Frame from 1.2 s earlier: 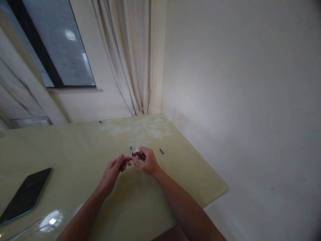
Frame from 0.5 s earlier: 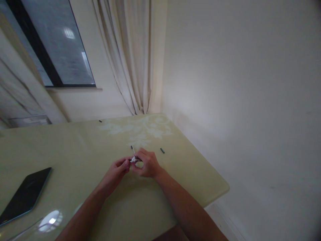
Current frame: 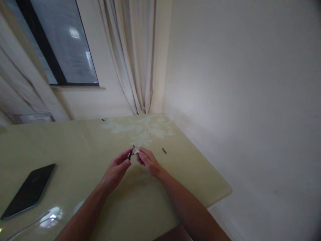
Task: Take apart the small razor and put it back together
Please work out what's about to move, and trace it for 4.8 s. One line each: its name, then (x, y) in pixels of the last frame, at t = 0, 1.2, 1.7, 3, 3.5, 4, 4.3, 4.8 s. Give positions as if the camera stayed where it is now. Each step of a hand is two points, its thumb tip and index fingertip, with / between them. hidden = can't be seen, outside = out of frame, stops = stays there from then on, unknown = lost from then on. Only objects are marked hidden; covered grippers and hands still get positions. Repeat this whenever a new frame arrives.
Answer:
gray and black razor handle: (139, 155) (137, 157) (139, 157) (139, 157) (140, 156) (140, 156) (140, 155) (139, 162)
left hand: (131, 160)/(132, 150) (130, 161)/(131, 150) (131, 161)/(131, 152) (133, 161)/(132, 153) (131, 159)/(131, 151) (132, 159)/(131, 152) (127, 154)/(128, 151) (133, 157)/(131, 153)
right hand: (139, 153)/(139, 160) (136, 155)/(135, 163) (135, 157)/(133, 164) (133, 159)/(132, 165) (133, 156)/(132, 161) (133, 156)/(133, 160) (133, 155)/(134, 159) (133, 153)/(130, 161)

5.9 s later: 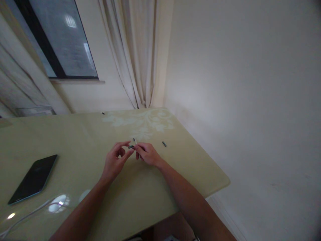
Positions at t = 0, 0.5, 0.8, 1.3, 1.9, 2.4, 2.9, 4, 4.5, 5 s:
gray and black razor handle: (139, 153) (175, 136) (172, 139) (173, 141) (174, 144) stops
white toothbrush with dark bristles: (136, 143) (136, 143) (140, 148) (169, 137) (168, 131) (141, 139) (142, 141) (143, 150) stops
small razor blade cartridge: (165, 144) (165, 144) (165, 144) (165, 144) (141, 151) (134, 149) (139, 150) (133, 148) stops
small razor blade cartridge: (131, 147) (169, 132) (168, 136) stops
left hand: (133, 150)/(131, 143) (140, 163)/(143, 162) (140, 161)/(141, 162) (161, 146)/(161, 140) (145, 153)/(141, 148) (137, 152)/(132, 146) (140, 153)/(138, 144) (135, 152)/(134, 143) (136, 153)/(135, 145) (134, 152)/(134, 146)
right hand: (134, 145)/(134, 152) (170, 134)/(171, 137) (168, 138)/(171, 140) (164, 126)/(161, 134) (159, 129)/(156, 136) (135, 148)/(136, 153) (137, 146)/(139, 149) (141, 148)/(145, 160) stops

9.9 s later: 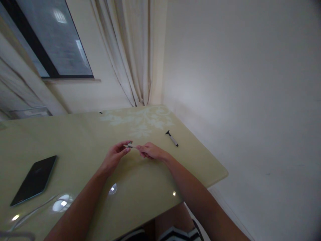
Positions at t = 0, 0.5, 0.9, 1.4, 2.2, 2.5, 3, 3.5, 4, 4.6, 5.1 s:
white toothbrush with dark bristles: (141, 149) (141, 145) (141, 145) (142, 144) (140, 147) (139, 147) (142, 144) (163, 122) (178, 127) (176, 135) (175, 135)
small razor blade cartridge: (129, 145) (129, 144) (129, 144) (130, 144) (130, 143) (130, 143) (130, 144) (140, 149) (159, 142) (161, 140) (162, 140)
left hand: (131, 148)/(132, 142) (132, 147)/(132, 142) (131, 147)/(132, 141) (132, 148)/(132, 142) (132, 147)/(132, 142) (132, 148)/(132, 141) (132, 149)/(132, 143) (141, 153)/(139, 147) (159, 144)/(157, 140) (162, 142)/(160, 138) (163, 142)/(160, 138)
right hand: (136, 143)/(144, 154) (136, 143)/(143, 154) (136, 142)/(143, 153) (137, 143)/(144, 152) (137, 144)/(145, 154) (137, 143)/(146, 153) (137, 142)/(146, 151) (162, 122)/(160, 131) (179, 127)/(176, 131) (176, 134)/(176, 135) (177, 134)/(176, 135)

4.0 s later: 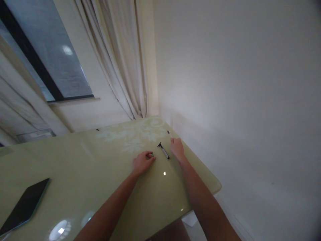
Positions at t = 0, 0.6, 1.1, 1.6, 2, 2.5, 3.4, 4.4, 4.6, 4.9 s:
gray and black razor handle: (165, 152) (165, 152) (165, 152) (165, 152) (164, 151) (162, 150) (130, 163) (128, 162) (127, 161) (135, 160)
white toothbrush with dark bristles: (172, 138) (170, 147) (169, 147) (169, 147) (167, 145) (167, 145) hidden (133, 163) (132, 164) (129, 163)
small razor blade cartridge: (152, 155) (154, 154) (155, 153) (155, 154) (150, 158) (122, 166) (120, 163) (117, 165) stops
small razor blade cartridge: (159, 144) (159, 144) (159, 144) (159, 144) (159, 145) (157, 147) (127, 153) (124, 154) (125, 153) (133, 148)
left hand: (153, 157)/(151, 154) (156, 155)/(154, 151) (157, 155)/(155, 151) (157, 156)/(155, 151) (150, 159)/(149, 156) (125, 167)/(125, 163) (121, 165)/(121, 162) (132, 168)/(125, 174) (127, 167)/(124, 175) (133, 169)/(131, 175)
right hand: (172, 139)/(170, 143) (171, 146)/(171, 147) (171, 146)/(170, 146) (169, 144)/(170, 144) (163, 145)/(166, 147) (163, 151)/(163, 149) (160, 146)/(161, 143) (134, 161)/(133, 157) (133, 158)/(133, 156) (131, 151)/(131, 157)

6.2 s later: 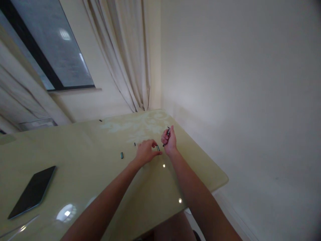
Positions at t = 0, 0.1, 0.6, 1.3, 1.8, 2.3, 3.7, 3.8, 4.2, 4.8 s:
gray and black razor handle: (167, 137) (169, 136) (167, 138) (157, 144) (154, 147) hidden (142, 151) (142, 151) (142, 150) (145, 148)
small razor blade cartridge: (122, 155) (122, 155) (123, 156) (125, 157) (124, 157) (122, 155) (130, 151) (131, 150) stops
small razor blade cartridge: (158, 149) (161, 144) hidden hidden (163, 143) stops
left hand: (160, 152)/(156, 147) (163, 147)/(160, 143) (136, 149)/(135, 145) (123, 154)/(125, 151) (127, 158)/(129, 158) (127, 155)/(128, 154) (131, 148)/(133, 146) (131, 149)/(132, 147) (133, 150)/(133, 149) (134, 151)/(135, 145)
right hand: (172, 124)/(167, 134) (174, 124)/(169, 134) (172, 126)/(167, 134) (156, 131)/(153, 141) (152, 133)/(149, 145) unknown

